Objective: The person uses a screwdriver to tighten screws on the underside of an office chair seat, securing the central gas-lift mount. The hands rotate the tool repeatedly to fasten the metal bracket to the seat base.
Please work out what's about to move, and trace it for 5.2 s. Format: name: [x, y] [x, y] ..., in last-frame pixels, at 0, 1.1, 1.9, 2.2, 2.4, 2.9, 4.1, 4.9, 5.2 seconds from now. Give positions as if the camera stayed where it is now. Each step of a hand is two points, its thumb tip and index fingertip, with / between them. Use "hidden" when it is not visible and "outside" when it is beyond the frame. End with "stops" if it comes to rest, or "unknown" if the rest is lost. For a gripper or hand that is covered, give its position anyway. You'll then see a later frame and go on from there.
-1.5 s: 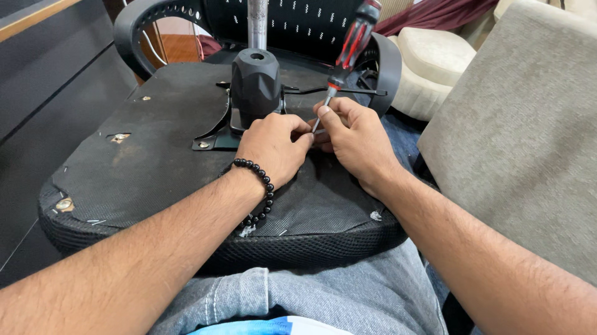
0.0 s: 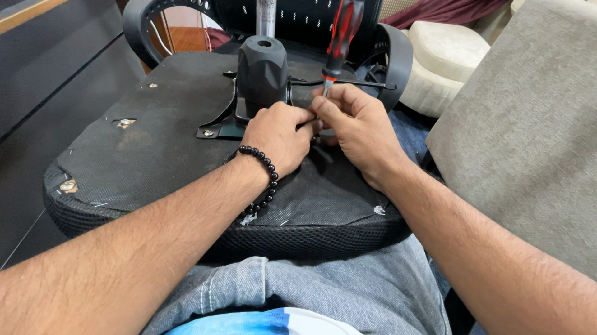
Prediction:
red and black screwdriver: [335, 61] [340, 65] [359, 67] [340, 64] [341, 66] [343, 67] [333, 60] [337, 62] [330, 63]
left hand: [320, 123]/[320, 124] [320, 126]/[315, 134] [317, 123]/[313, 130] [323, 124]/[312, 133] [323, 123]/[315, 132] [323, 126]/[316, 132] [313, 131]/[314, 125] [314, 127]/[314, 121] [314, 130]/[309, 128]
right hand: [319, 102]/[312, 100] [315, 104]/[322, 110] [325, 96]/[321, 108] [321, 101]/[316, 115] [317, 103]/[317, 116] [323, 103]/[331, 107] [324, 98]/[311, 107] [320, 102]/[308, 101] [316, 106]/[319, 106]

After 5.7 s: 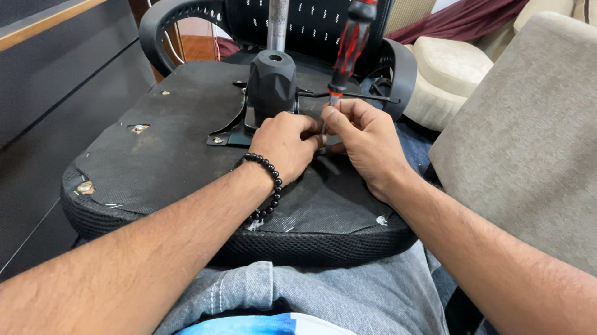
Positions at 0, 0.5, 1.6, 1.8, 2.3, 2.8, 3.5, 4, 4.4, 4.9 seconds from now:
red and black screwdriver: [341, 73] [340, 76] [337, 73] [340, 74] [336, 71] [335, 72] [348, 73] [346, 73] [332, 71] [327, 74]

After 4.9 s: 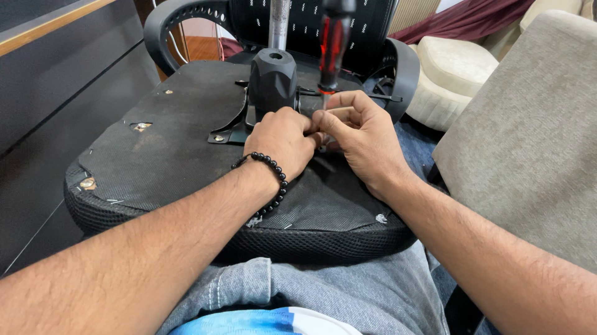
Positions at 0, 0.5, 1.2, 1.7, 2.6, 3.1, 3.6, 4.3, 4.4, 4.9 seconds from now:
red and black screwdriver: [329, 69] [342, 67] [352, 68] [344, 63] [346, 73] [345, 70] [350, 70] [340, 69] [343, 69] [348, 71]
right hand: [321, 113]/[323, 108] [326, 112]/[316, 114] [325, 113]/[324, 120] [324, 109]/[316, 113] [326, 113]/[321, 116] [327, 108]/[324, 112] [333, 103]/[322, 106] [326, 109]/[320, 116] stops

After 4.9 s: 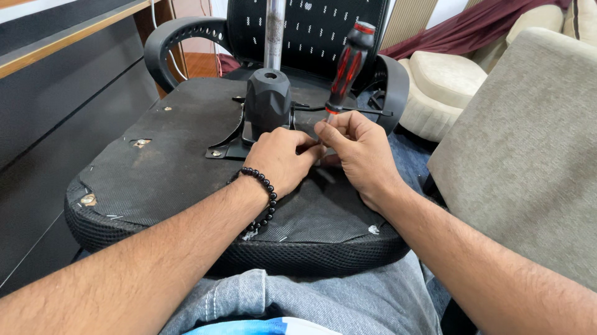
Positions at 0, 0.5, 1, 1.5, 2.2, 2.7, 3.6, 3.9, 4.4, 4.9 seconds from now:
red and black screwdriver: [340, 91] [331, 89] [325, 90] [334, 91] [338, 92] [340, 90] [339, 91] [338, 88] [346, 91] [336, 87]
right hand: [320, 124]/[322, 131] [319, 126]/[316, 132] [321, 129]/[312, 129] [320, 128]/[319, 130] [320, 125]/[318, 134] [323, 123]/[317, 121] [319, 126]/[325, 132] [323, 124]/[313, 127] [320, 125]/[323, 131] [322, 125]/[311, 121]

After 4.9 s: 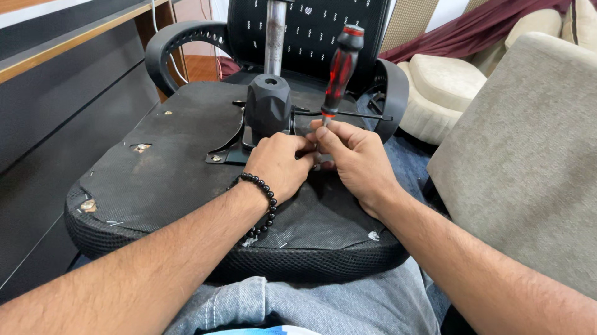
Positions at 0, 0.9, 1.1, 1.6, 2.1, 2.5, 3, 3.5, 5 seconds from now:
right hand: [321, 132]/[310, 128] [318, 138]/[312, 132] [319, 139]/[323, 137] [320, 135]/[316, 131] [324, 130]/[313, 135] [321, 129]/[317, 134] [323, 130]/[311, 129] [317, 133]/[320, 139] [318, 129]/[313, 139]

